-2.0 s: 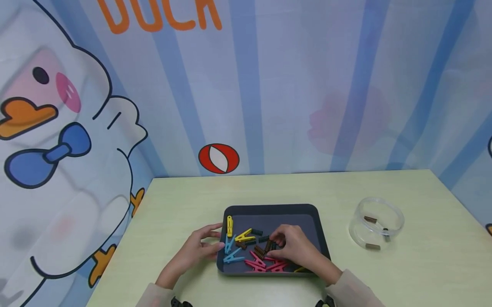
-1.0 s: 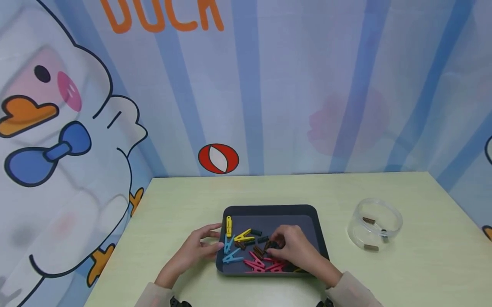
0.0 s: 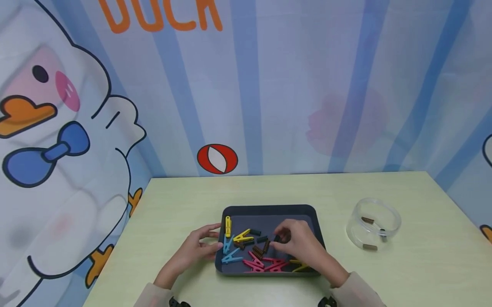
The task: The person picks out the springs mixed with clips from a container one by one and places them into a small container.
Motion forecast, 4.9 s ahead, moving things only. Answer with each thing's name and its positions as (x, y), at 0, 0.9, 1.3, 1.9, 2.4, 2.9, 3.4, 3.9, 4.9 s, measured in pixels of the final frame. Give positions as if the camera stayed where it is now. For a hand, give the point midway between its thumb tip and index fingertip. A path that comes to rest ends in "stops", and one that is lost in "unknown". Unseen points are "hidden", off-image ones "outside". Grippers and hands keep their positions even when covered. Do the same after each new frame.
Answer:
black spring: (277, 239) (284, 232) (291, 228) (305, 220) (320, 213) (337, 209) (353, 206) (363, 206) (370, 209)
right hand: (269, 233) (275, 226) (282, 223) (297, 215) (311, 209) (326, 205) (340, 202) (350, 200) (357, 203)

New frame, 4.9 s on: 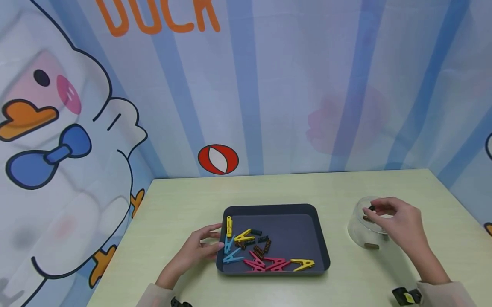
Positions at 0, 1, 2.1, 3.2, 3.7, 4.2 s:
black spring: (371, 208) (355, 220) stops
right hand: (358, 202) (353, 199) (341, 200) (313, 206) (298, 214) (288, 219)

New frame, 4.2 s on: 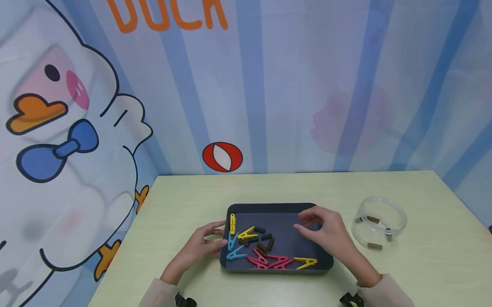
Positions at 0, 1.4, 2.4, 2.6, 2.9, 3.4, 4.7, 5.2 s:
right hand: (292, 217) (270, 229) (267, 234) stops

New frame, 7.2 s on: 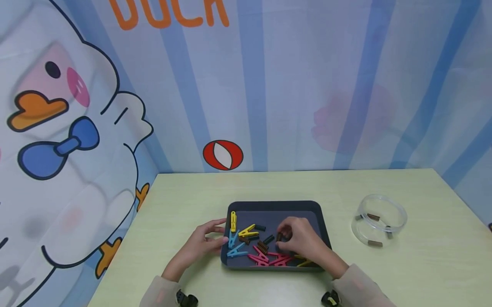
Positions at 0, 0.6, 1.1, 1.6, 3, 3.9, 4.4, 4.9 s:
brown spring: (279, 237) (284, 234) (292, 232) (304, 228) (334, 217) (357, 208) (373, 205) (378, 205)
right hand: (274, 232) (278, 229) (285, 226) (296, 223) (324, 213) (345, 204) (358, 200) (364, 201)

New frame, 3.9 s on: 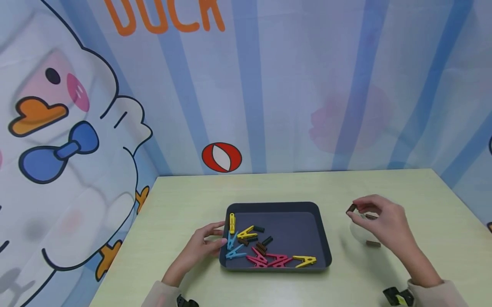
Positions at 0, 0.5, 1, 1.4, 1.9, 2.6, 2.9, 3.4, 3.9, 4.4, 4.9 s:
brown spring: (351, 208) (367, 206) (373, 205) (376, 207) (377, 206) (364, 220) stops
right hand: (342, 204) (356, 200) (362, 201) (364, 203) (365, 203) (367, 202) (367, 201) (364, 198) (352, 197) (338, 195) (325, 199)

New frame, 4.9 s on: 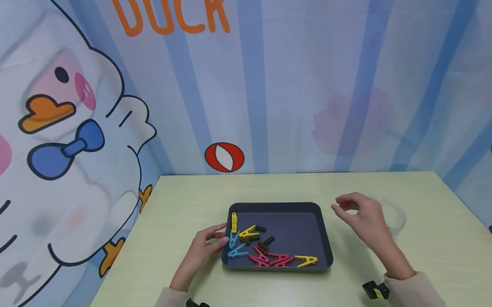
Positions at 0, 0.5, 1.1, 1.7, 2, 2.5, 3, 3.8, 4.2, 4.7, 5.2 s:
right hand: (327, 199) (309, 207) (287, 218) (278, 222) (273, 224) (269, 227) (265, 228) stops

